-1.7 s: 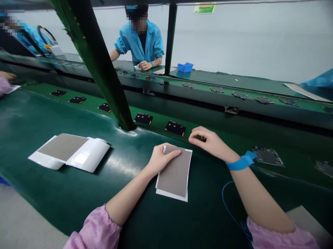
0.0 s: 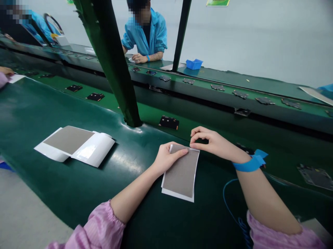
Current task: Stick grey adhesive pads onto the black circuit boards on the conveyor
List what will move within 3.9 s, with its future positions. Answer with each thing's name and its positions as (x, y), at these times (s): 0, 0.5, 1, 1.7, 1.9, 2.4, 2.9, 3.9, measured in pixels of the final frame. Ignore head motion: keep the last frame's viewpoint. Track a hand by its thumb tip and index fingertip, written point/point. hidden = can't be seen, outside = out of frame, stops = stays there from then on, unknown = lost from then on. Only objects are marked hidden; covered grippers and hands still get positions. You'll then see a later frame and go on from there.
black circuit board: (251, 154) (251, 154) (251, 154) (251, 154) (320, 175) outside outside outside
black circuit board: (255, 149) (255, 149) (255, 149) (255, 149) (255, 149) (255, 149) (287, 142) (287, 165)
black circuit board: (169, 122) (169, 122) (169, 122) (169, 122) (169, 122) (169, 122) (169, 122) (245, 130)
right hand: (189, 144)/(192, 146) (189, 140)/(192, 145) (185, 123)/(188, 128) (246, 138)/(249, 140) (281, 162)/(297, 169) (270, 152)/(282, 158) (259, 142)/(264, 137) (229, 132)/(232, 127)

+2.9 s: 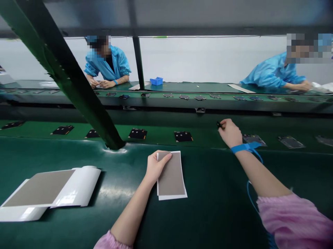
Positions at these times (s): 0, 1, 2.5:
black circuit board: (220, 126) (221, 140) (221, 140)
black circuit board: (183, 136) (197, 125) (202, 134)
right hand: (215, 130)/(217, 125) (195, 128)/(196, 125) (170, 131)/(172, 134)

